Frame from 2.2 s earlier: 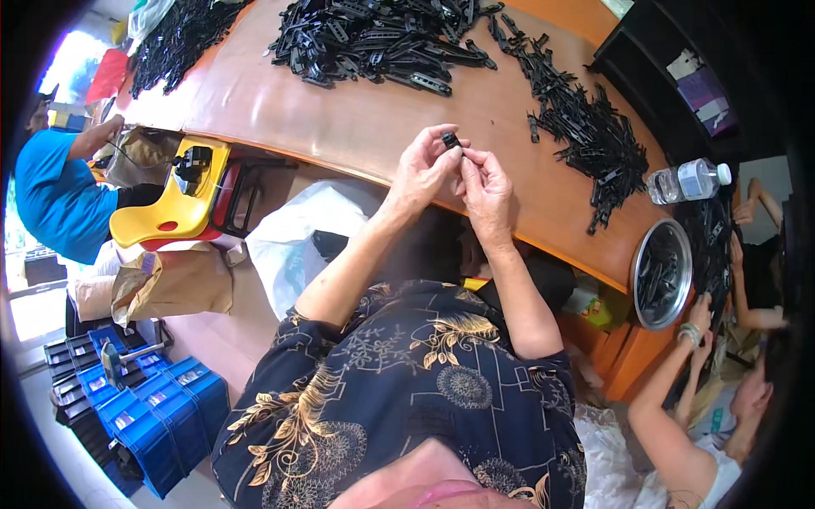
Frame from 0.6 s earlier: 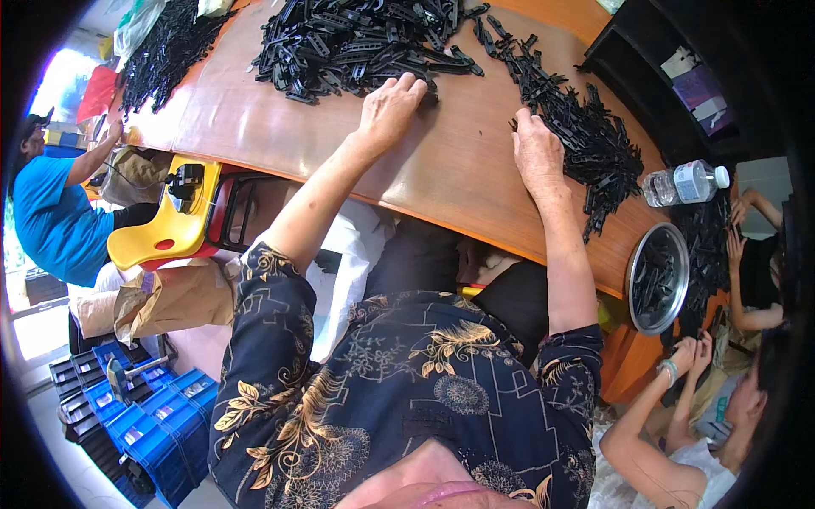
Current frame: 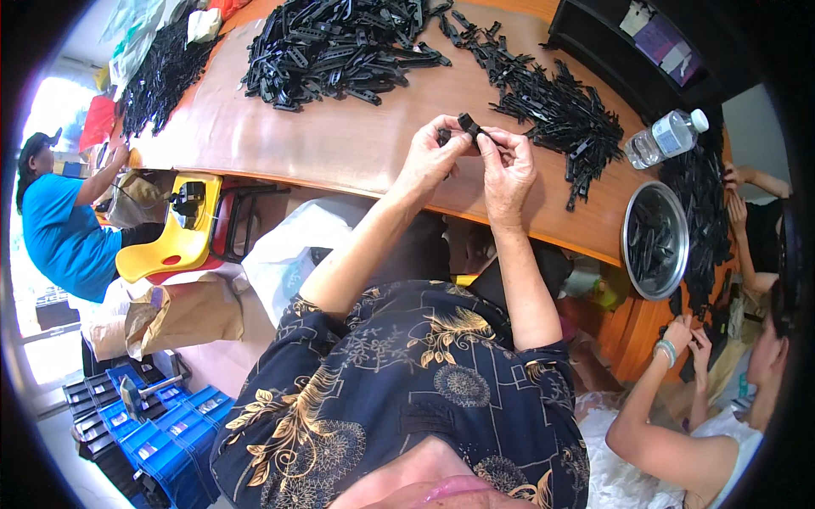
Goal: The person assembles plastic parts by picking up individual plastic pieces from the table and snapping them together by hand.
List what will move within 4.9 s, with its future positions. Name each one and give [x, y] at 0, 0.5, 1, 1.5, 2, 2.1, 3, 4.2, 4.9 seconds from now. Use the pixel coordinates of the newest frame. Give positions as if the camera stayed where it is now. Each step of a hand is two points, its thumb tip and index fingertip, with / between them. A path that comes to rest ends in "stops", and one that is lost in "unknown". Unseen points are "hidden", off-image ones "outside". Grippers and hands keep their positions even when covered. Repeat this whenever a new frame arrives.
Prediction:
black plastic clip: [443, 136] [435, 155] [407, 154] [392, 154] [408, 169] stops
black plastic clip: [470, 127] [449, 148] [433, 148] [420, 152] [439, 159] stops
black plastic clip: hidden hidden hidden hidden hidden hidden [465, 135] [472, 165] [470, 156]
left hand: [470, 134]/[468, 133] [460, 148]/[462, 143] [429, 145]/[431, 134] [418, 151]/[423, 137] [396, 107]/[390, 90] [367, 92]/[366, 77] [481, 112]/[483, 123] [479, 127]/[477, 153] [474, 158]/[477, 148]
right hand: [481, 137]/[490, 136] [467, 162]/[470, 158] [442, 161]/[452, 146] [422, 166]/[431, 163] [511, 118]/[511, 111] [519, 115]/[517, 110] [484, 152]/[484, 137] [476, 177]/[478, 167] [471, 174]/[480, 164]

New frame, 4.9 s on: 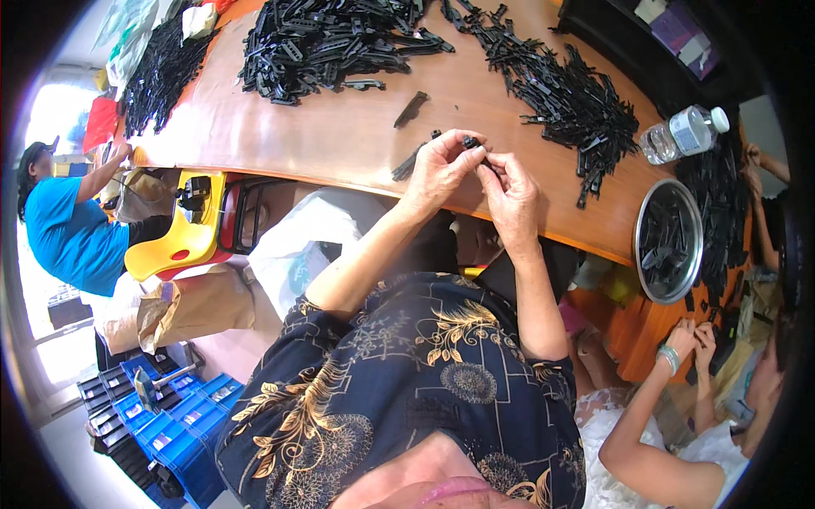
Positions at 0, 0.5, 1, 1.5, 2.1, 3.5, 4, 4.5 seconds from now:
black plastic clip: [407, 165] [407, 165] [407, 165] [407, 165] [407, 165] [407, 165] [407, 165] [312, 232]
black plastic clip: [436, 135] [436, 135] [436, 135] [436, 135] [436, 135] [436, 135] [436, 135] [312, 229]
black plastic clip: [476, 149] [450, 149] [433, 121] [416, 97] [440, 119] [400, 125] [389, 137] [317, 235]
black plastic clip: [410, 109] [410, 109] [417, 101] [449, 105] [472, 117] [436, 128] [390, 135] [314, 233]
small forked black plastic insert: hidden hidden hidden [499, 102] [483, 124] hidden hidden hidden
left hand: [480, 152]/[484, 140] [448, 147]/[454, 137] [420, 104]/[409, 98] [442, 100]/[434, 84] [472, 121]/[464, 102] [432, 129]/[427, 106] [409, 144]/[403, 128] [327, 239]/[316, 227]
right hand: [477, 168]/[487, 158] [447, 164]/[456, 158] [539, 121]/[537, 116] [505, 109]/[511, 102] [487, 135]/[489, 128] [436, 143]/[443, 138] [467, 162]/[483, 137] [344, 229]/[338, 220]

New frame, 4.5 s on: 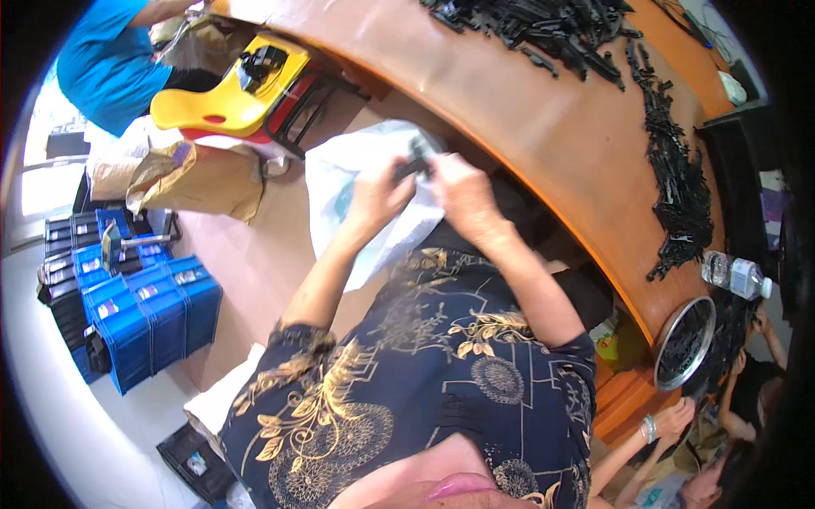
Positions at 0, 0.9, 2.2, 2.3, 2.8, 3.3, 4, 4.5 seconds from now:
black plastic clip: [539, 60] [531, 62] [592, 156] [593, 161] [583, 173] [584, 170] [596, 177] [612, 190]
left hand: [414, 179]/[408, 161] [513, 54]/[522, 54] [584, 162]/[590, 148] [583, 167]/[590, 154] [585, 168]/[589, 162] [583, 169]/[587, 163] [588, 168]/[598, 163] [595, 176]/[600, 169]
right hand: [436, 178]/[434, 165] [657, 247]/[665, 253] [594, 178]/[599, 173] [592, 180]/[598, 177] [573, 186]/[579, 175] [574, 184]/[571, 185] [578, 192]/[601, 188] [603, 200]/[614, 192]

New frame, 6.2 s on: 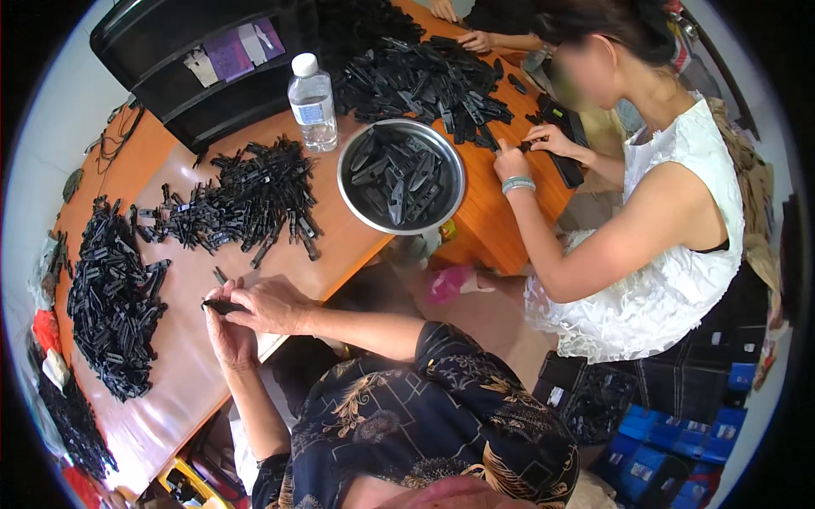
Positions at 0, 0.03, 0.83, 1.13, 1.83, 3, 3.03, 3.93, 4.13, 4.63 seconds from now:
black plastic clip: hidden hidden hidden hidden hidden hidden hidden [161, 312] [159, 309] [191, 327]
left hand: [209, 313]/[219, 292] [208, 314]/[218, 293] [211, 311]/[221, 294] [209, 310]/[215, 288] [210, 305]/[218, 294] [210, 295]/[227, 297] [210, 296]/[227, 298] [167, 322]/[156, 314] [160, 318]/[152, 309] [180, 325]/[185, 329]
right hand: [234, 320]/[238, 303] [235, 321]/[239, 304] [236, 318]/[231, 297] [237, 323]/[232, 302] [237, 319]/[234, 299] [258, 319]/[254, 297] [262, 313]/[257, 292] [234, 245]/[226, 215] [222, 251]/[211, 223] [235, 272]/[227, 272]

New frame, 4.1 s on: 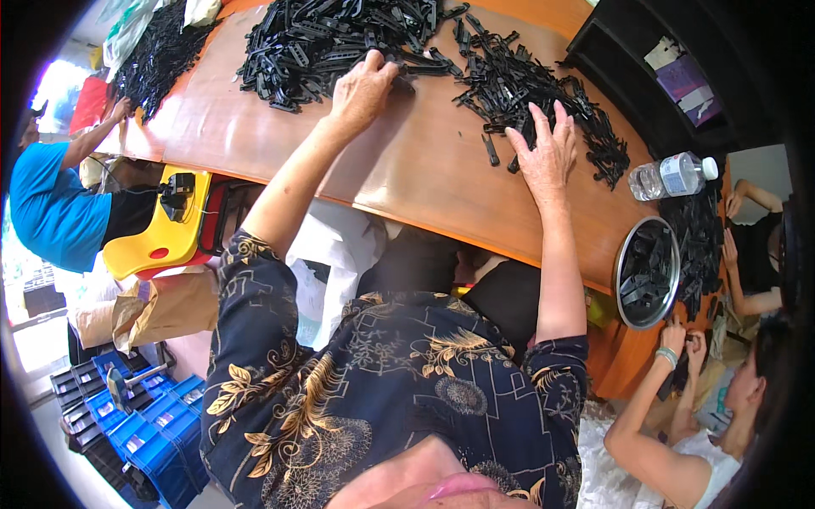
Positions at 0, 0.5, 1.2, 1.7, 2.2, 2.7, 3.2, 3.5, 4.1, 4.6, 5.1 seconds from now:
black plastic clip: hidden hidden hidden [429, 216] [401, 221] [337, 244] hidden hidden hidden hidden hidden
small forked black plastic insert: [490, 149] [487, 134] [461, 167] hidden hidden hidden hidden hidden hidden hidden hidden
black plastic clip: [397, 79] [419, 129] [452, 159] [437, 166] [425, 189] [344, 229] hidden hidden hidden hidden hidden
black plastic clip: hidden hidden hidden hidden hidden hidden hidden [402, 89] [461, 170] [473, 168] [428, 165]
small forked black plastic insert: hidden hidden hidden hidden hidden hidden hidden hidden [525, 163] [513, 137] [488, 184]
left hand: [386, 84]/[392, 70] [414, 116]/[410, 122] [443, 166]/[441, 164] [443, 168]/[445, 154] [415, 189]/[424, 171] [347, 227]/[352, 215] [357, 151]/[359, 137] [394, 92]/[404, 85] [453, 156]/[465, 159] [461, 151]/[472, 153] [415, 158]/[426, 154]
right hand: [515, 130]/[537, 109] [497, 152]/[493, 142] [473, 164]/[462, 163] [458, 179]/[457, 172] [416, 208]/[432, 190] [400, 249]/[401, 221] [529, 180]/[538, 171] [536, 172]/[545, 169] [529, 191]/[528, 184] [512, 136]/[511, 124] [482, 188]/[489, 177]

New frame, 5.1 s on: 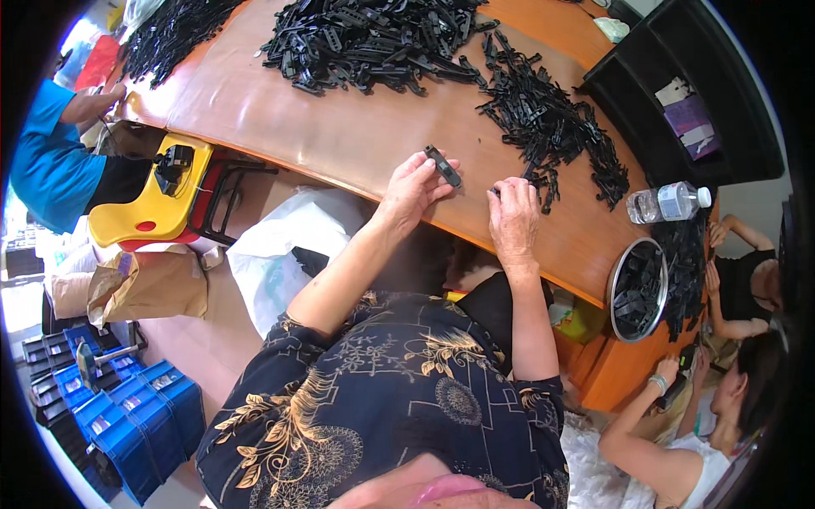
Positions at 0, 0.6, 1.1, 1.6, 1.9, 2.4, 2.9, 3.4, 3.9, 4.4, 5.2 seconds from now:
black plastic clip: [443, 167] [474, 177] [477, 189] [458, 183] [464, 185] [455, 187] [459, 165] [469, 171] [480, 177] [491, 184] hidden
black plastic clip: hidden hidden hidden hidden hidden [475, 72] [475, 72] [474, 74] [494, 109] [520, 189] hidden
small forked black plastic insert: hidden hidden hidden hidden hidden hidden hidden hidden [577, 192] [527, 187] hidden
left hand: [432, 157]/[442, 155] [472, 180]/[477, 172] [476, 179]/[479, 180] [468, 181]/[470, 185] [459, 172]/[466, 169] [452, 185]/[464, 177] [471, 150]/[477, 148] [444, 73]/[450, 66] [484, 111]/[487, 96] [514, 191]/[516, 168] [486, 189]/[491, 171]
right hand: [491, 195]/[499, 185] [484, 189]/[489, 178] [484, 193]/[488, 187] [473, 191]/[475, 178] [465, 190]/[475, 175] [452, 204]/[463, 192] [502, 216]/[510, 211] [538, 200]/[552, 200] [564, 191]/[573, 180] [522, 187]/[529, 190] [498, 198]/[502, 191]

